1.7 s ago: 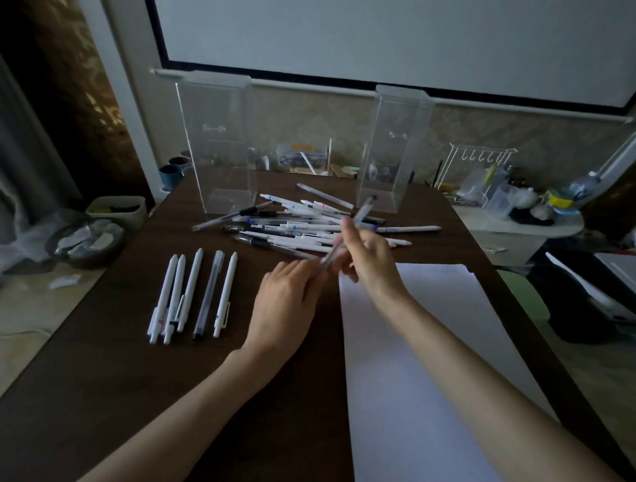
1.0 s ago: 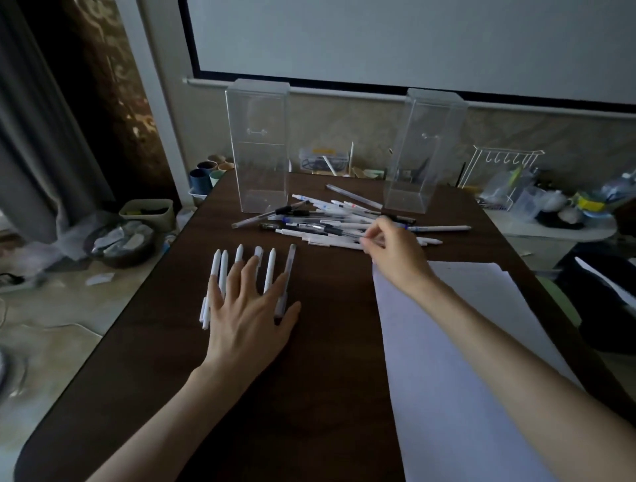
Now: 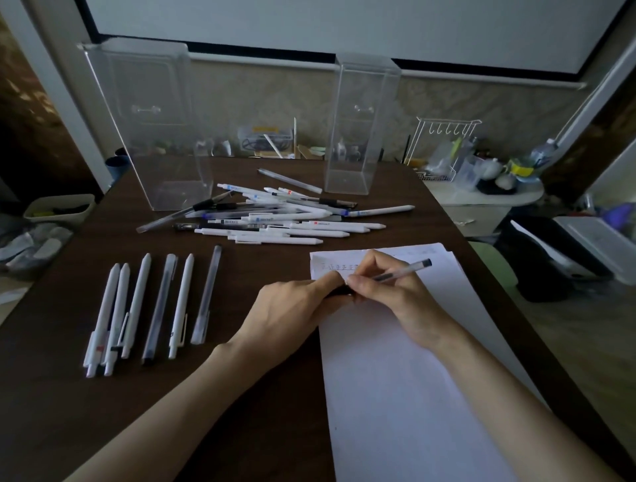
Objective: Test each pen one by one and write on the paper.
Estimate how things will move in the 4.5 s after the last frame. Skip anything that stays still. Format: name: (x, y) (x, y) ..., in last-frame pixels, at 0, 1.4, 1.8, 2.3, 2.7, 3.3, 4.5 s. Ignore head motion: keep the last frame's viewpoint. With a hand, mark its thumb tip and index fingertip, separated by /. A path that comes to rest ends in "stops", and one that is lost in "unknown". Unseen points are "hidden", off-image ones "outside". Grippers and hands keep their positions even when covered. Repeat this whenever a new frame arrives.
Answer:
clear pen with black grip: (386, 277) (410, 235) (410, 234) (407, 235) (426, 242) (370, 250) (202, 261)
black pen cap: (341, 290) (328, 285) (327, 285) (328, 285) (324, 269) (315, 276) (156, 266)
left hand: (356, 299)/(344, 284) (351, 314)/(353, 287) (351, 314)/(355, 285) (352, 314)/(354, 287) (322, 280)/(329, 234) (327, 281)/(327, 267) (155, 267)/(163, 250)
right hand: (349, 279)/(355, 287) (368, 248)/(385, 252) (369, 248)/(387, 251) (366, 250)/(380, 256) (354, 232)/(369, 242) (337, 228)/(349, 259) (300, 238)/(301, 238)

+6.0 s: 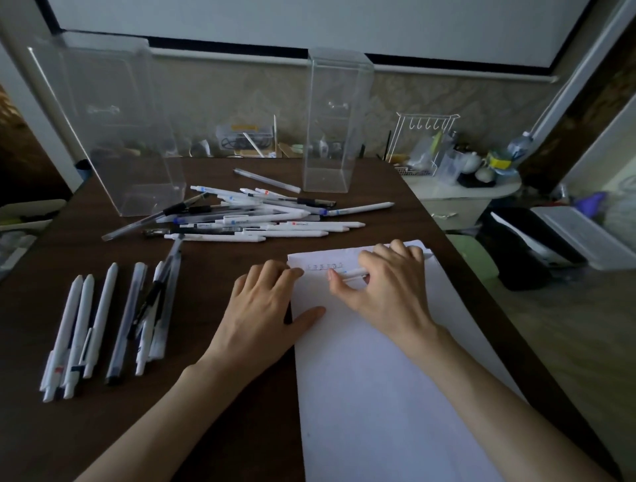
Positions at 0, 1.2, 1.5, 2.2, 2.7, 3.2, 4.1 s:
white click pen with blue label: (373, 269) (390, 231) (385, 231) (386, 231) (358, 272) (447, 342) hidden
left hand: (321, 308)/(300, 273) (368, 329)/(373, 285) (367, 329)/(369, 288) (357, 319)/(361, 295) (370, 321)/(355, 256) (444, 402)/(449, 336) outside/(580, 463)
right hand: (328, 266)/(367, 281) (355, 243)/(372, 246) (353, 245)/(369, 249) (356, 245)/(370, 249) (356, 253)/(347, 236) (428, 285)/(428, 272) outside

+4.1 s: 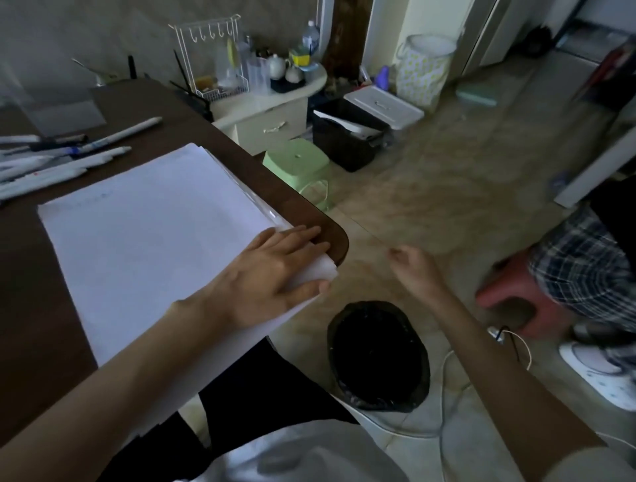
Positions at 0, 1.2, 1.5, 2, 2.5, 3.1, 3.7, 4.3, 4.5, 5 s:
white click pen with red label: (35, 185) outside (16, 162) (67, 187) (109, 161) (116, 155) (119, 133) (120, 135) (121, 136) (126, 138)
left hand: (327, 281)/(327, 243) (69, 272)/(59, 237) (66, 272)/(58, 236) (48, 273)/(63, 238) (54, 270)/(62, 234) (131, 244)/(137, 223) (131, 240)/(141, 208) (127, 236)/(140, 206) (127, 236)/(141, 205) (132, 239)/(142, 210)
right hand: (385, 254)/(386, 254) outside (42, 168)/(47, 168) (84, 199)/(84, 186) (73, 190)/(129, 186) (109, 126)/(97, 113) (123, 165)/(132, 163) (121, 167)/(129, 164) stops

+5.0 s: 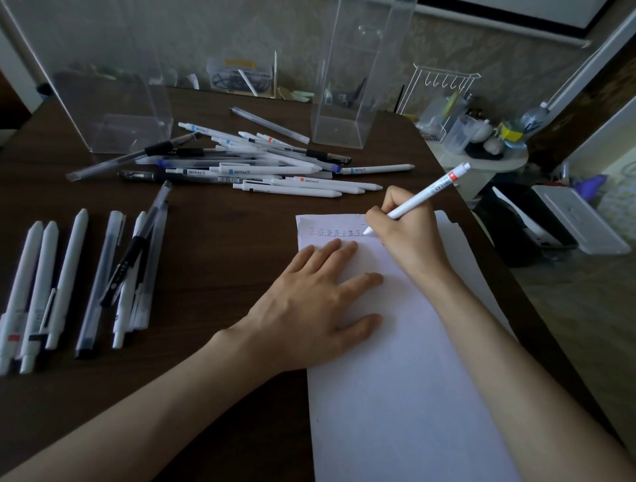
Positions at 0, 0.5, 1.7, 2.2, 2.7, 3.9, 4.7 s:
white click pen with red label: (417, 199) (395, 229) (204, 277) (221, 268) stops
white click pen with black label: (288, 190) (288, 190) (281, 189) (392, 192) (417, 213) (430, 201) (433, 201)
left hand: (379, 315)/(381, 271) (377, 287)/(352, 217) (245, 323)/(222, 286) (347, 345)/(344, 290) (405, 342)/(401, 290) (396, 322)/(392, 272) (401, 324)/(403, 266)
right hand: (373, 212)/(392, 220) (359, 205)/(362, 197) (271, 184)/(272, 177) (346, 189)/(353, 183) (366, 214)/(388, 216) (382, 208)/(400, 216) (382, 212)/(400, 220)

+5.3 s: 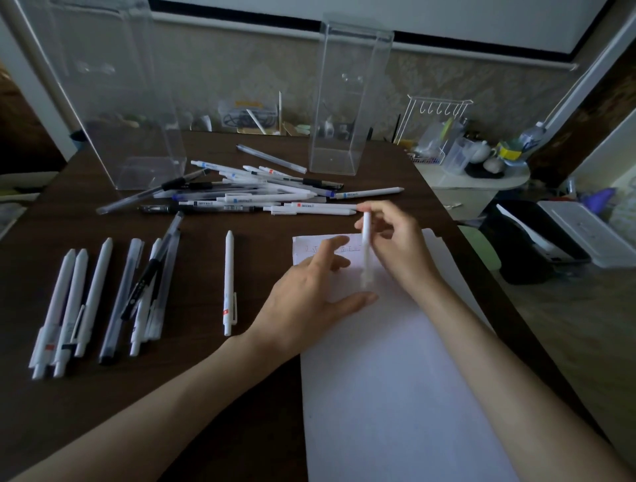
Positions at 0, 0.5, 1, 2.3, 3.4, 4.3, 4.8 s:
white click pen with black label: (366, 248) (353, 267) (279, 260) (246, 274) stops
white click pen with dark label: (310, 210) (310, 210) (310, 210) (397, 231) (429, 246) (416, 218) (417, 218)
left hand: (378, 296)/(355, 233) (374, 310)/(371, 272) (306, 296)/(292, 265) (332, 346)/(329, 287) (398, 317)/(390, 282) (396, 316)/(395, 259) (396, 315)/(394, 262)
right hand: (364, 230)/(354, 213) (341, 230)/(339, 221) (345, 238)/(333, 228) (343, 233)/(376, 252) (374, 230)/(383, 232) (376, 229)/(391, 235) (376, 228)/(390, 235)

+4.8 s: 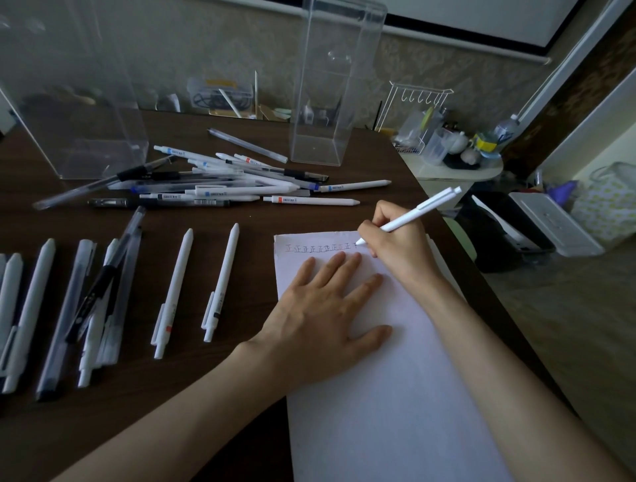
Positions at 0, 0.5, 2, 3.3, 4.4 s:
white click pen with red label: (174, 293) (174, 293) (160, 300) (164, 293) (164, 293)
white click pen with black label: (222, 282) (222, 282) (204, 266) (192, 287) (192, 287)
white click pen with dark label: (409, 216) (409, 213) (235, 271) (240, 287) (240, 287)
white click pen with red label: (312, 201) (312, 201) (312, 201) (373, 229) (430, 240)
left hand: (389, 325)/(385, 263) (390, 324)/(386, 263) (282, 304)/(260, 279) (340, 370)/(343, 294) (380, 335)/(377, 276)
right hand: (364, 225)/(380, 233) (366, 222)/(383, 231) (330, 230)/(319, 213) (334, 234)/(333, 226) (411, 203)/(388, 222)

